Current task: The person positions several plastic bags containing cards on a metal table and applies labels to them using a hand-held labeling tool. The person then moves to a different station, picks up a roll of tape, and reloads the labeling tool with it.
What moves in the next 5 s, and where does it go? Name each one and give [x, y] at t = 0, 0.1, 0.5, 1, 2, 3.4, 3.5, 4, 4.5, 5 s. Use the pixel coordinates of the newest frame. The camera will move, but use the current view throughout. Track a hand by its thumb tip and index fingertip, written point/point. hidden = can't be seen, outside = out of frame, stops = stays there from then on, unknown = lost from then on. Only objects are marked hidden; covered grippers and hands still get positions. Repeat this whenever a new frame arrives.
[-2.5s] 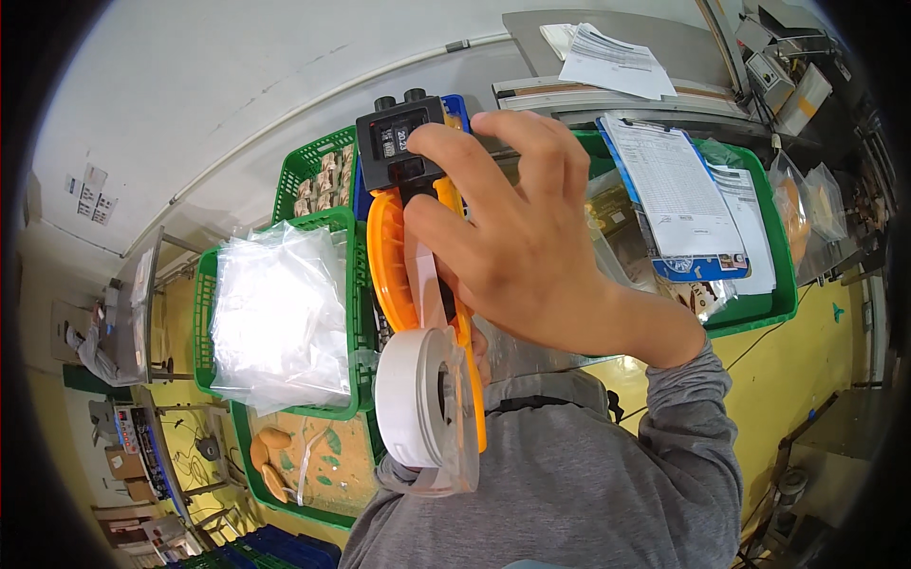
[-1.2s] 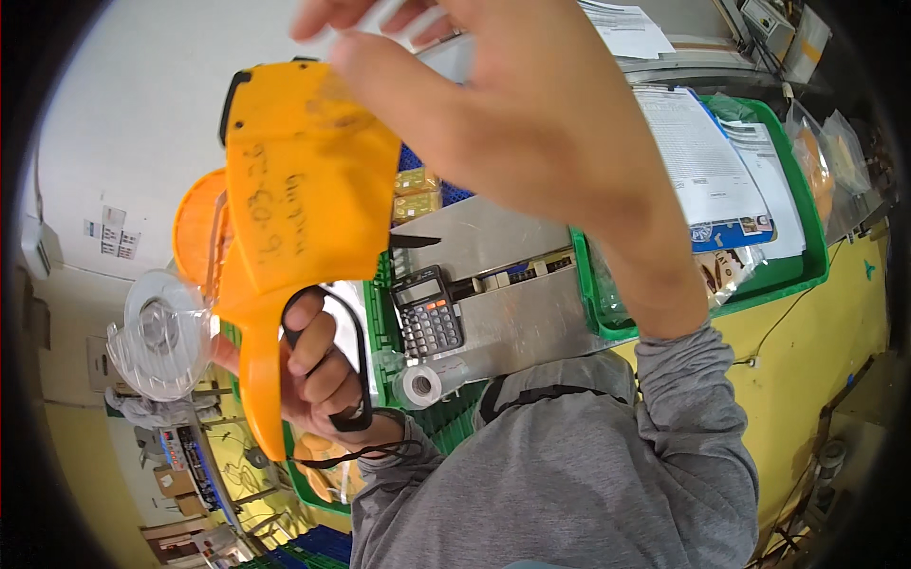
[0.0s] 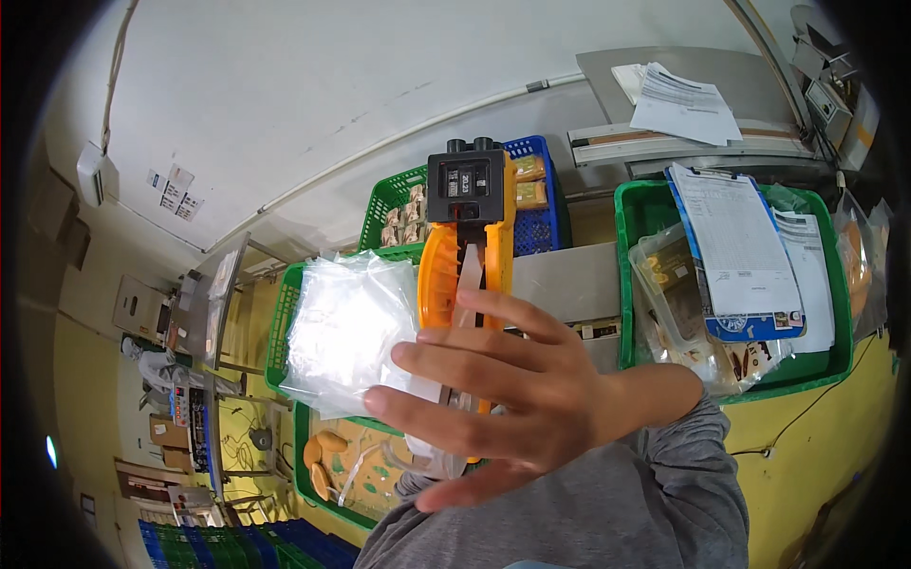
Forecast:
orange labeling gun: [467, 263] [463, 267] [463, 279] [473, 286] [490, 293] [496, 306] [493, 305] [480, 285] stops
white label roll: [434, 424] [436, 430] [438, 426] [463, 443] [487, 457] [510, 468] [493, 462] [491, 430] stops
left hand: [399, 401]/[468, 342] [407, 406]/[471, 345] [419, 412]/[476, 348] [423, 413]/[482, 347] [447, 436]/[502, 347] [466, 440]/[503, 345] [466, 431]/[499, 338] [472, 391]/[489, 325] [465, 382]/[491, 329] [458, 378]/[491, 334]
right hand: [425, 494]/[394, 405] [444, 505]/[415, 387] [490, 528]/[429, 412] [492, 360]/[479, 352] [512, 392]/[484, 378] [506, 486]/[489, 413] [504, 508]/[491, 427] [481, 492]/[465, 464] [492, 501]/[469, 499] [495, 520]/[464, 493]

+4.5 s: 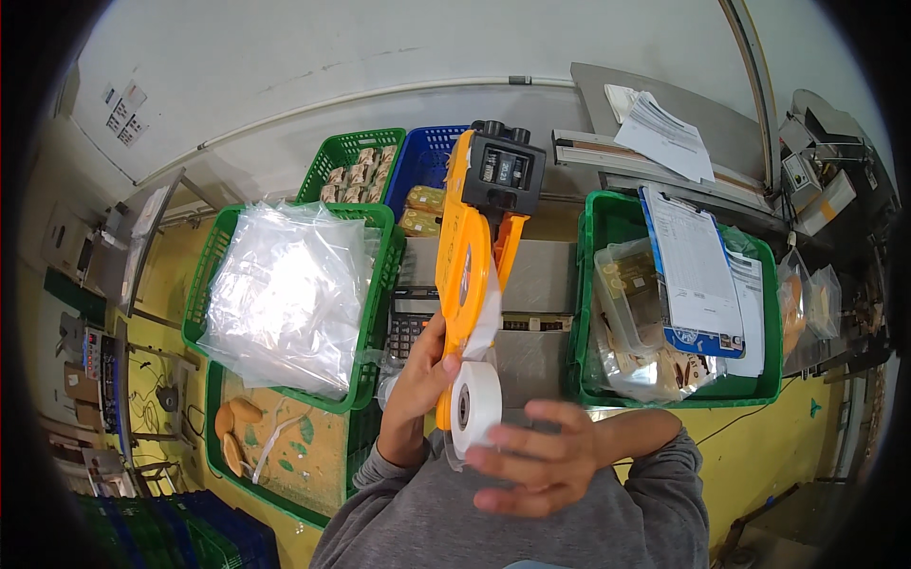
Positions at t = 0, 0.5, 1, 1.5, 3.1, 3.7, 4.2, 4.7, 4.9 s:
orange labeling gun: [477, 256] [479, 254] [487, 262] [490, 266] [477, 267] [484, 264] [485, 264] [441, 238] [457, 228]
white label roll: [474, 408] [472, 407] [477, 423] [477, 432] [463, 448] [478, 444] [474, 438] [398, 399] [367, 349]
left hand: [452, 359]/[467, 305] [449, 354]/[468, 311] [454, 372]/[474, 316] [461, 377]/[472, 325] [439, 393]/[467, 335] [454, 391]/[479, 335] [456, 386]/[478, 329] [394, 324]/[467, 316] [401, 300]/[463, 300]
right hand: [487, 492]/[479, 491] [495, 512]/[469, 484] [512, 328]/[512, 294] [517, 291]/[519, 286] [515, 298]/[513, 276] [514, 277]/[518, 246] [514, 278]/[519, 248] [503, 231]/[503, 215] [499, 208]/[509, 196]

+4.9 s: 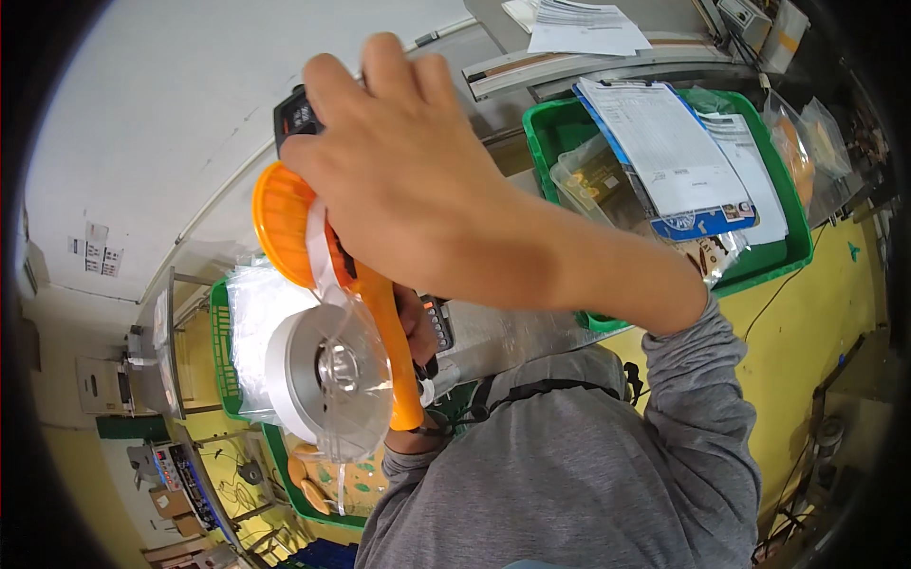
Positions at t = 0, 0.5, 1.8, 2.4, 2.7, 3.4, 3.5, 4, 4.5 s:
orange labeling gun: [335, 228] [338, 219] [365, 215] [269, 193] [188, 208] [268, 236] [309, 231] [428, 228] [418, 226]
white label roll: [320, 370] [324, 351] [424, 398] [152, 334] [113, 382] [256, 459] [327, 426] [476, 433] [484, 431]
left hand: [337, 312]/[392, 287] [333, 292]/[399, 272] [375, 299]/[425, 283] [215, 311]/[226, 317] [143, 363]/[143, 366] [301, 345]/[356, 331] [328, 335]/[385, 325] [444, 384]/[464, 312] [449, 382]/[453, 299]
right hand: [339, 195]/[349, 176] [322, 167]/[325, 147] [376, 197]/[359, 175] [421, 230]/[411, 213] [362, 308]/[338, 226] [468, 282]/[463, 228] [473, 281]/[462, 245] [439, 257]/[412, 246] [424, 246]/[410, 222]

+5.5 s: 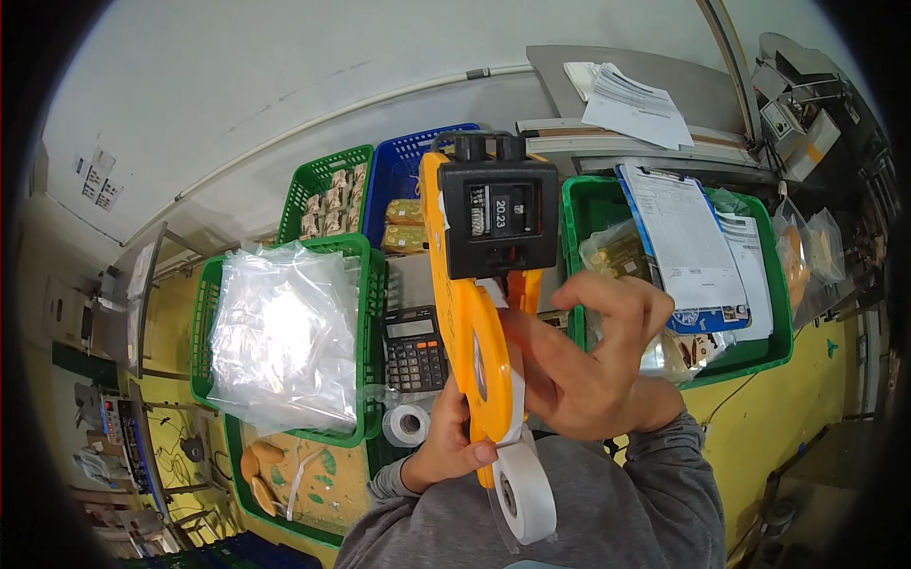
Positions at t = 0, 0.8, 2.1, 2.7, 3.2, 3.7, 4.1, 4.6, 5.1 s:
orange labeling gun: [487, 292] [499, 289] [430, 293] [421, 277] [428, 273] [440, 275] [430, 289] [432, 288] [434, 302]
white label roll: [522, 491] [518, 492] [472, 493] [461, 496] [465, 496] [469, 500] [464, 498] [463, 499] [473, 504]
left hand: [493, 450]/[488, 352] [496, 444]/[499, 349] [437, 447]/[477, 385] [449, 438]/[470, 378] [449, 439]/[467, 379] [451, 442]/[467, 382] [453, 446]/[465, 376] [453, 427]/[464, 364] [455, 432]/[464, 349]
right hand: [516, 348]/[513, 310] [529, 384]/[534, 359] [480, 458]/[510, 481] [465, 429]/[484, 421] [468, 413]/[490, 411] [440, 414]/[476, 399] [476, 394]/[467, 378] [462, 396]/[465, 374] [464, 380]/[468, 350]

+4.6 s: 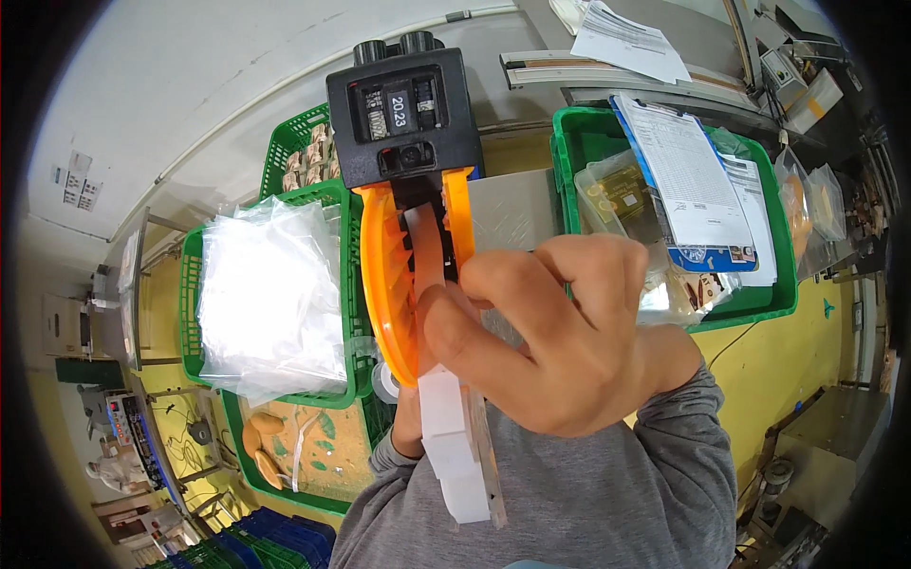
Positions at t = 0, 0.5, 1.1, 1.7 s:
left hand: [446, 380]/[455, 306] [447, 386]/[453, 288] [450, 384]/[449, 285] [459, 423]/[451, 313]
right hand: [451, 341]/[451, 311] [451, 320]/[453, 279] [456, 297]/[459, 257] [446, 303]/[459, 268]

